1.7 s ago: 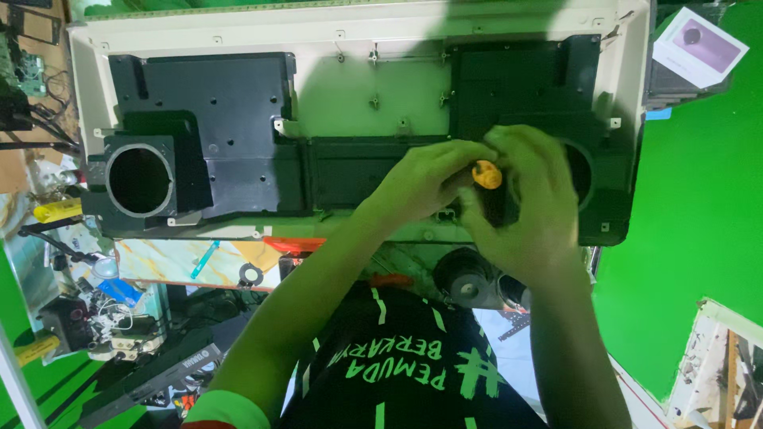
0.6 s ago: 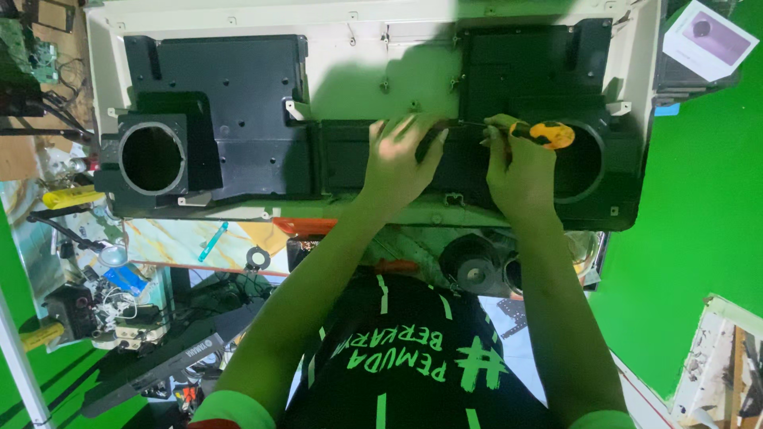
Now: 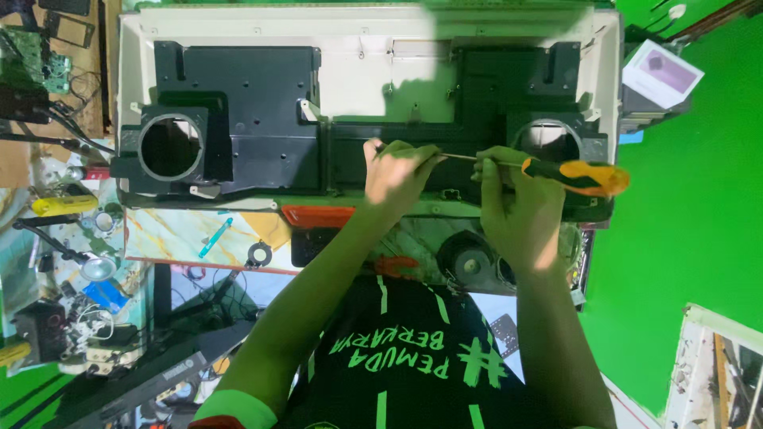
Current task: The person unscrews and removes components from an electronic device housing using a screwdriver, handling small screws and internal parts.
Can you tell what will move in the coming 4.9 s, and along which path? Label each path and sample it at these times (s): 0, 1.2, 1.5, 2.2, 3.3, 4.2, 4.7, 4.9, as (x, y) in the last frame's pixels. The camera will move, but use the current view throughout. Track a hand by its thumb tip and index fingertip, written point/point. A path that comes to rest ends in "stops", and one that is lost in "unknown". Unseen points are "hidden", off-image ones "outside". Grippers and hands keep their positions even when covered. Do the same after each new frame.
orange and black screwdriver: (554, 172) (312, 251) (344, 243) (390, 332) outside outside outside outside
left hand: (440, 160)/(438, 150) (308, 287)/(311, 274) (306, 264)/(307, 254) (328, 313)/(336, 298) outside outside outside outside
right hand: (486, 166)/(484, 159) (320, 290)/(324, 274) (335, 282)/(335, 282) (346, 321)/(351, 308) outside outside outside outside

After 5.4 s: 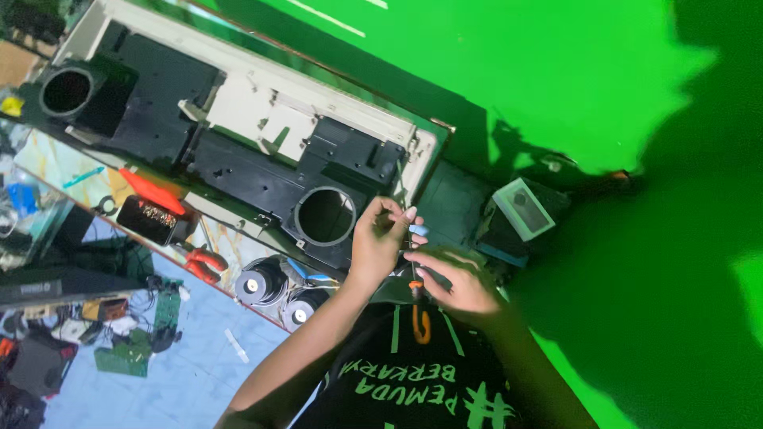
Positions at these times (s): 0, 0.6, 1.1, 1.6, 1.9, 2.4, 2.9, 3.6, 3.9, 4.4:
orange and black screwdriver: (416, 292) (412, 185) (439, 122) (420, 89) (407, 95) (406, 103) (406, 114) (388, 97) (386, 92) (390, 99)
left hand: (412, 214)/(404, 216) (400, 193)/(399, 177) (391, 143)/(384, 136) (386, 154)/(358, 139) (391, 152)/(366, 140) (388, 151)/(366, 140) (374, 134)/(356, 109) (389, 105)/(382, 91) (394, 109)/(383, 100) (395, 122)/(383, 103)
right hand: (423, 275)/(409, 255) (408, 185)/(395, 171) (396, 131)/(386, 126) (393, 120)/(385, 120) (391, 123)/(384, 123) (389, 126)/(384, 126) (388, 131)/(380, 131) (399, 79)/(379, 68) (384, 90)/(368, 82) (383, 104)/(357, 90)

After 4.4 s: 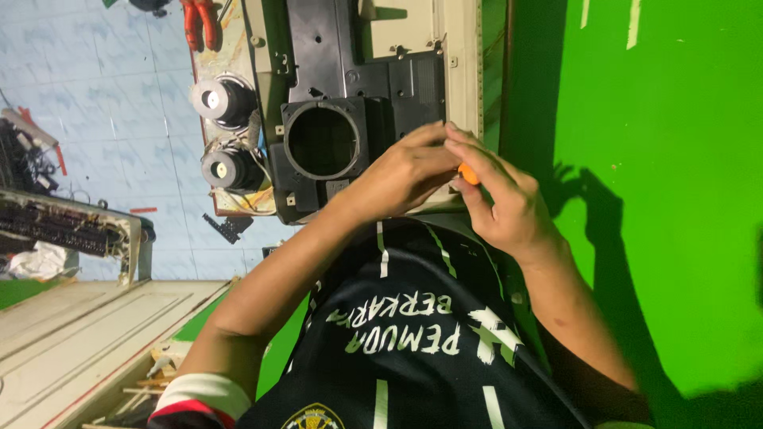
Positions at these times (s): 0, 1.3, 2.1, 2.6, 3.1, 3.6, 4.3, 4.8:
orange and black screwdriver: (469, 173) (462, 132) (480, 149) (482, 157) (460, 142) (464, 143) (467, 133) (509, 97)
left hand: (451, 183)/(464, 159) (465, 153)/(464, 119) (467, 165)/(471, 139) (467, 170)/(480, 142) (455, 160)/(467, 134) (453, 162)/(460, 143) (452, 150)/(456, 138) (443, 154)/(446, 130)
right hand: (453, 174)/(450, 137) (452, 152)/(459, 114) (463, 148)/(476, 117) (465, 168)/(469, 111) (452, 155)/(469, 111) (455, 155)/(466, 118) (456, 160)/(456, 148) (461, 147)/(461, 138)

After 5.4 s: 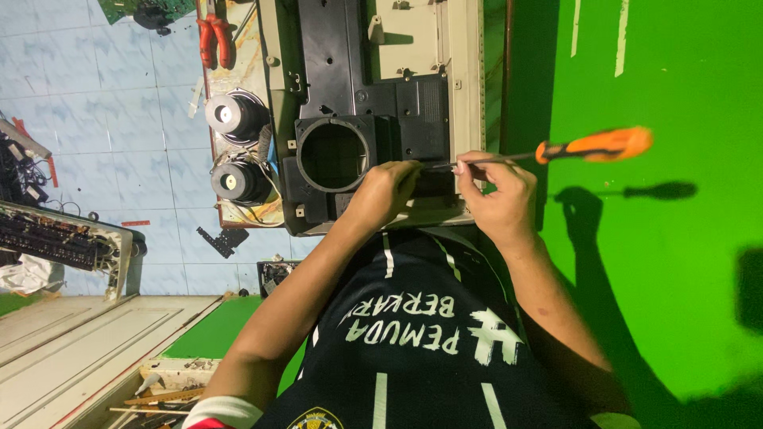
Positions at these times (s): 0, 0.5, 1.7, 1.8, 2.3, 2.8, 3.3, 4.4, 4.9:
orange and black screwdriver: (560, 150) (492, 176) (206, 192) (181, 207) (61, 289) outside outside outside outside
left hand: (413, 180)/(419, 165) (391, 170)/(395, 158) (253, 244)/(261, 235) (229, 250)/(238, 243) (82, 299)/(110, 287) outside/(30, 317) outside outside outside
right hand: (463, 166)/(463, 157) (429, 162)/(430, 150) (279, 271)/(261, 258) (260, 280)/(239, 269) (51, 334)/(29, 327) outside outside outside outside

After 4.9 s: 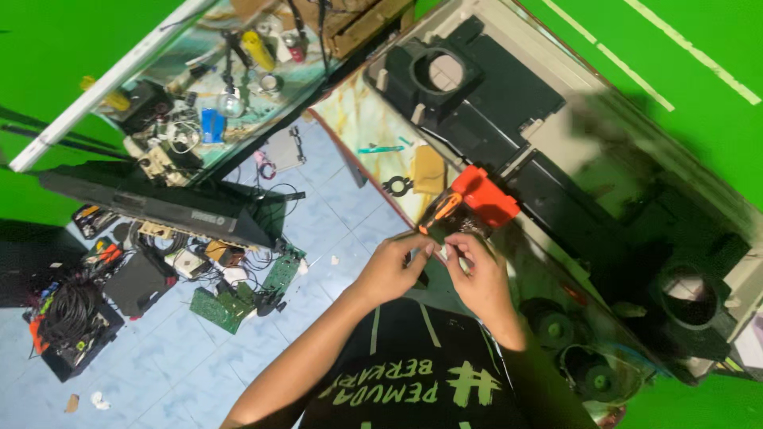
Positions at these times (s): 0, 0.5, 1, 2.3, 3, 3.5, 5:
orange and black screwdriver: (434, 218) (472, 183) (506, 227) outside outside outside outside
left hand: (429, 252)/(435, 246) (448, 207)/(465, 206) (476, 214)/(486, 218) outside outside outside (744, 273)/(739, 268)
right hand: (449, 252)/(450, 240) (473, 215)/(476, 203) (442, 233)/(452, 215) outside outside outside outside

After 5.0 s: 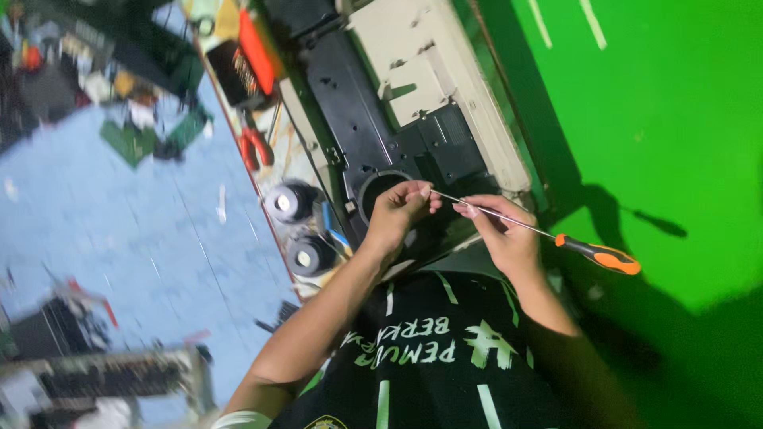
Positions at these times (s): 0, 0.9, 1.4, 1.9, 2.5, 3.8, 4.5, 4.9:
orange and black screwdriver: (570, 244) (541, 191) (525, 189) (505, 167) (475, 146) hidden (486, 164) (482, 151)
left hand: (424, 192)/(432, 190) (454, 194)/(444, 179) (457, 185)/(446, 179) (456, 183)/(446, 179) (446, 177)/(455, 136) (470, 170)/(468, 152) (473, 182)/(477, 156) (473, 167)/(464, 151)
right hand: (469, 212)/(465, 202) (478, 177)/(477, 172) (471, 178)/(472, 173) (462, 169)/(467, 169) (463, 169)/(456, 164) (473, 156)/(465, 142) (482, 168)/(460, 147) (482, 157)/(470, 137)

